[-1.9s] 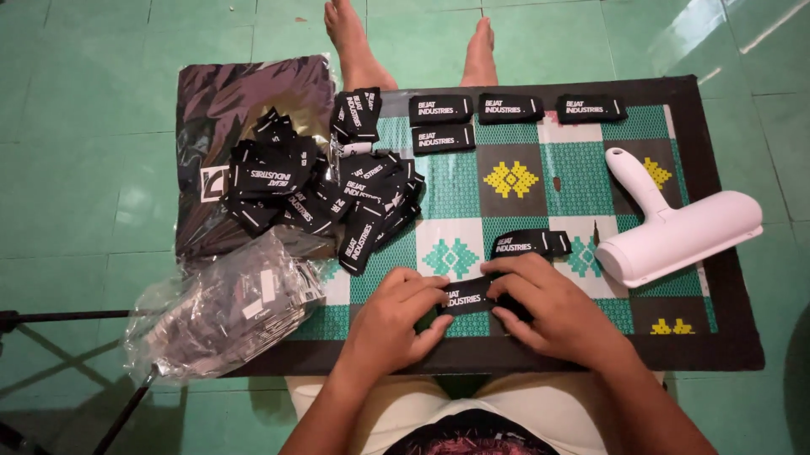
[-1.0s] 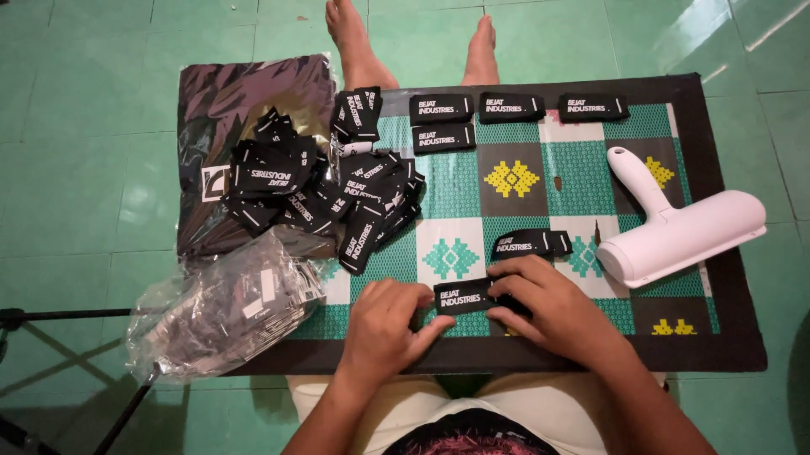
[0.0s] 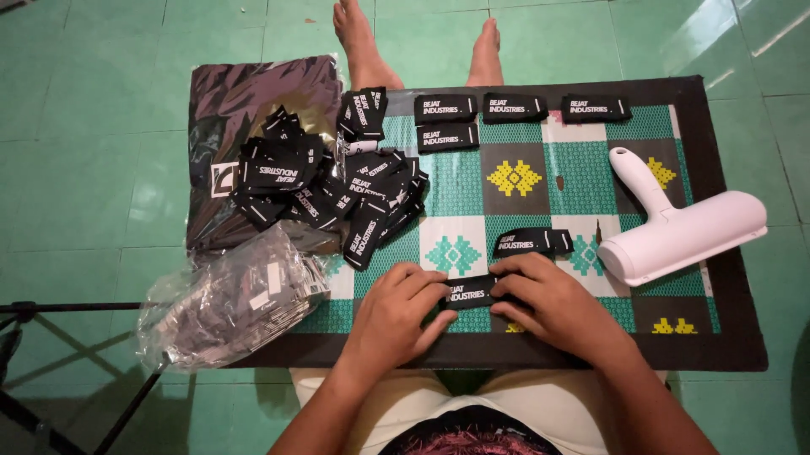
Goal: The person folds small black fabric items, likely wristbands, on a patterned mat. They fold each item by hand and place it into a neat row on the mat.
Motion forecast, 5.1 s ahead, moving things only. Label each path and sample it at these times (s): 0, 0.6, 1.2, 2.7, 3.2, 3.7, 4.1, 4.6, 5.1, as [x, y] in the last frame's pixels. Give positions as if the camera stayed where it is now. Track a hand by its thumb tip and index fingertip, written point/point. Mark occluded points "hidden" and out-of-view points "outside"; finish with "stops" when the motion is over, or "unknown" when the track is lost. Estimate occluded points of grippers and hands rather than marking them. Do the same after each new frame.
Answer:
left hand: [455, 309]/[450, 292] [459, 300]/[446, 299] [455, 303]/[451, 278] [510, 366]/[452, 279] [484, 377]/[456, 285] [471, 384]/[455, 290] [476, 382]/[454, 291] [463, 316]/[463, 309] [451, 316]/[448, 305]
right hand: [496, 304]/[498, 297] [502, 296]/[502, 291] [506, 295]/[488, 275] [472, 365]/[480, 280] [473, 392]/[480, 282] [476, 400]/[480, 282] stops

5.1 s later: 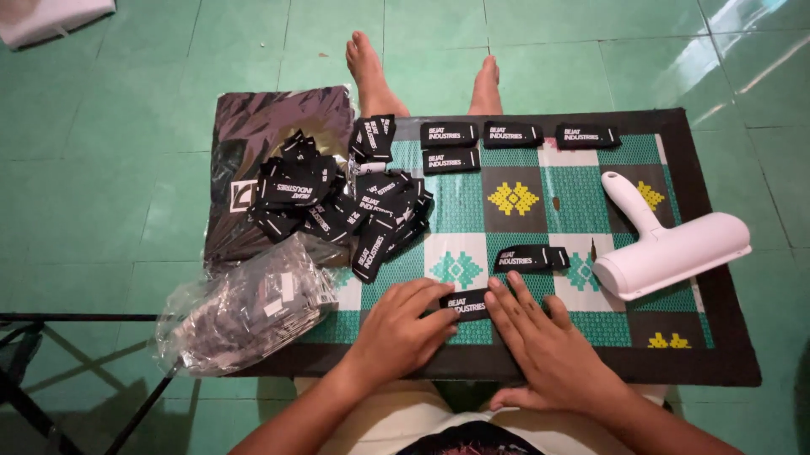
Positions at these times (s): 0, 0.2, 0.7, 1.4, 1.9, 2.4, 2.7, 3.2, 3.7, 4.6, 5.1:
left hand: [455, 325]/[452, 315] [459, 321]/[450, 313] [458, 322]/[454, 310] [458, 321]/[454, 309] [455, 316]/[449, 313] [451, 364]/[451, 311] [445, 377]/[452, 318] [463, 387]/[460, 310] [452, 384]/[466, 314] [440, 383]/[456, 315] [434, 364]/[434, 316]
right hand: [480, 407]/[486, 296] [482, 405]/[486, 294] [499, 324]/[499, 311] [489, 316]/[495, 313] [498, 315]/[502, 310] [501, 329]/[509, 316] [503, 341]/[502, 308] [499, 343]/[497, 307] [501, 361]/[500, 309] [538, 269]/[530, 260] [537, 266]/[526, 265]

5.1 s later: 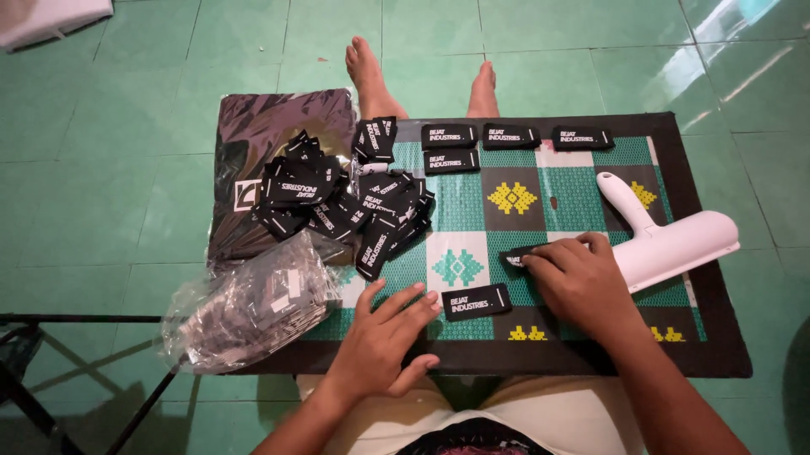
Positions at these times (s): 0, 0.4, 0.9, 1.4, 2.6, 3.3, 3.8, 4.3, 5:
black fabric label with white text: [526, 257] [473, 296] [474, 304] [475, 305] hidden hidden hidden hidden hidden
left hand: [439, 357]/[438, 310] [453, 321]/[453, 317] [458, 330]/[454, 310] [467, 329]/[450, 296] [460, 321]/[452, 297] [457, 320]/[449, 302] [469, 310]/[451, 299] [470, 307]/[467, 289] [475, 314]/[468, 301]
right hand: [536, 262]/[526, 261] [497, 310]/[482, 299] [486, 325]/[493, 297] [489, 319]/[494, 284] [489, 314]/[488, 284] [489, 316]/[489, 283] [486, 315]/[488, 285] [488, 325]/[489, 290] [490, 317]/[496, 302]

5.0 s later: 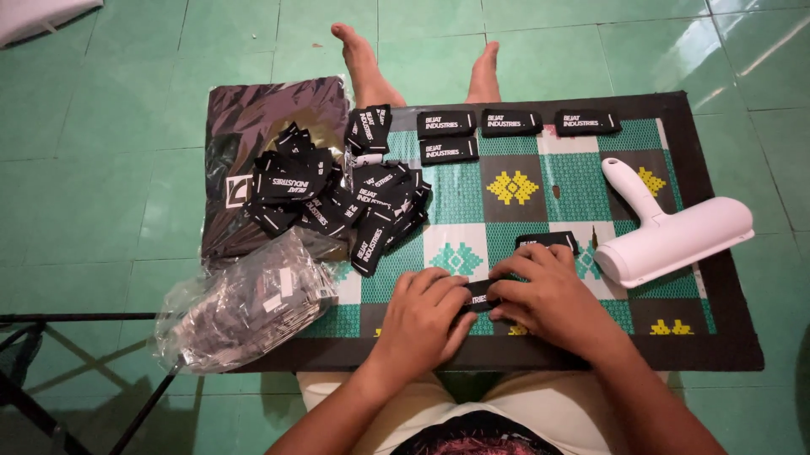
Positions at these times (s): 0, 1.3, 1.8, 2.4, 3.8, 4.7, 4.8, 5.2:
left hand: [473, 312]/[465, 299] [500, 358]/[461, 283] [506, 364]/[461, 284] [505, 383]/[474, 288] [511, 388]/[464, 290] [469, 314]/[460, 302] stops
right hand: [489, 314]/[495, 298] [497, 309]/[487, 279] [484, 344]/[484, 284] [486, 366]/[487, 285] [491, 312]/[495, 295] [491, 313]/[493, 297] [495, 312]/[494, 295] [494, 314]/[491, 285]

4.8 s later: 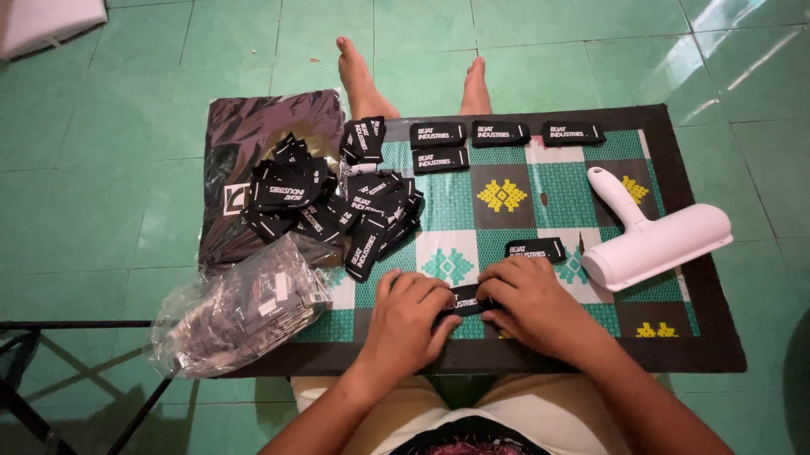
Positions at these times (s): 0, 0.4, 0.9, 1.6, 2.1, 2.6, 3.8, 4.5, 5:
black fabric label with white text: [535, 252] [535, 252] [535, 252] [535, 252] [535, 252] [535, 252] [475, 279] [465, 299] hidden
left hand: [460, 318]/[448, 306] [459, 323]/[447, 307] [459, 316]/[444, 307] [452, 315]/[446, 284] [497, 347]/[458, 283] [506, 362]/[446, 287] [440, 324]/[429, 297] [452, 322]/[448, 288] [450, 319]/[442, 301]
right hand: [484, 316]/[484, 299] [484, 317]/[480, 289] [488, 312]/[480, 286] [493, 310]/[485, 280] [492, 310]/[484, 279] [493, 310]/[486, 283] [487, 283]/[492, 289] [485, 318]/[488, 296] [483, 312]/[489, 297]

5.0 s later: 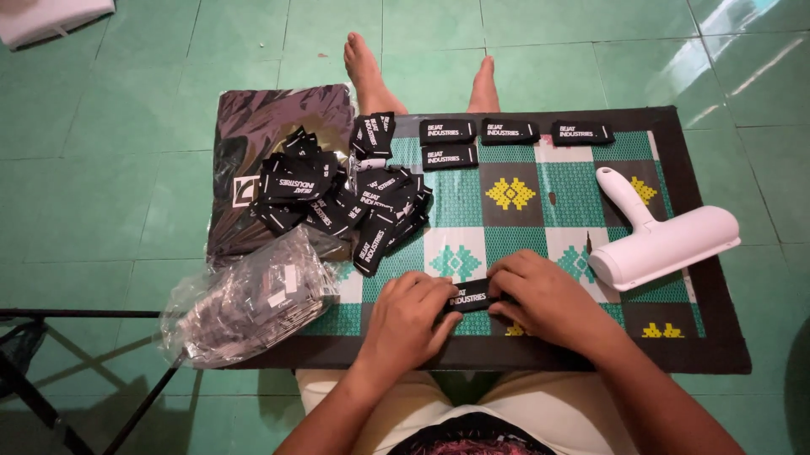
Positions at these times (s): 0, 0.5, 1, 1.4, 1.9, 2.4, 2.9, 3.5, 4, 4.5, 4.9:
left hand: [459, 315]/[452, 297] [456, 312]/[450, 295] [455, 307]/[446, 296] [457, 309]/[450, 294] [457, 310]/[450, 294] [455, 311]/[448, 293] [462, 294]/[455, 281] [480, 305]/[466, 273] [508, 351]/[468, 285] [493, 352]/[469, 285] [488, 348]/[465, 286]
right hand: [491, 309]/[498, 295] [498, 310]/[498, 293] [486, 309]/[493, 293] [491, 303]/[491, 294] [486, 305]/[477, 290] [495, 308]/[485, 270] [498, 308]/[484, 280] [497, 304]/[487, 282] [502, 308]/[487, 276] [480, 365]/[483, 282] [479, 373]/[487, 282]

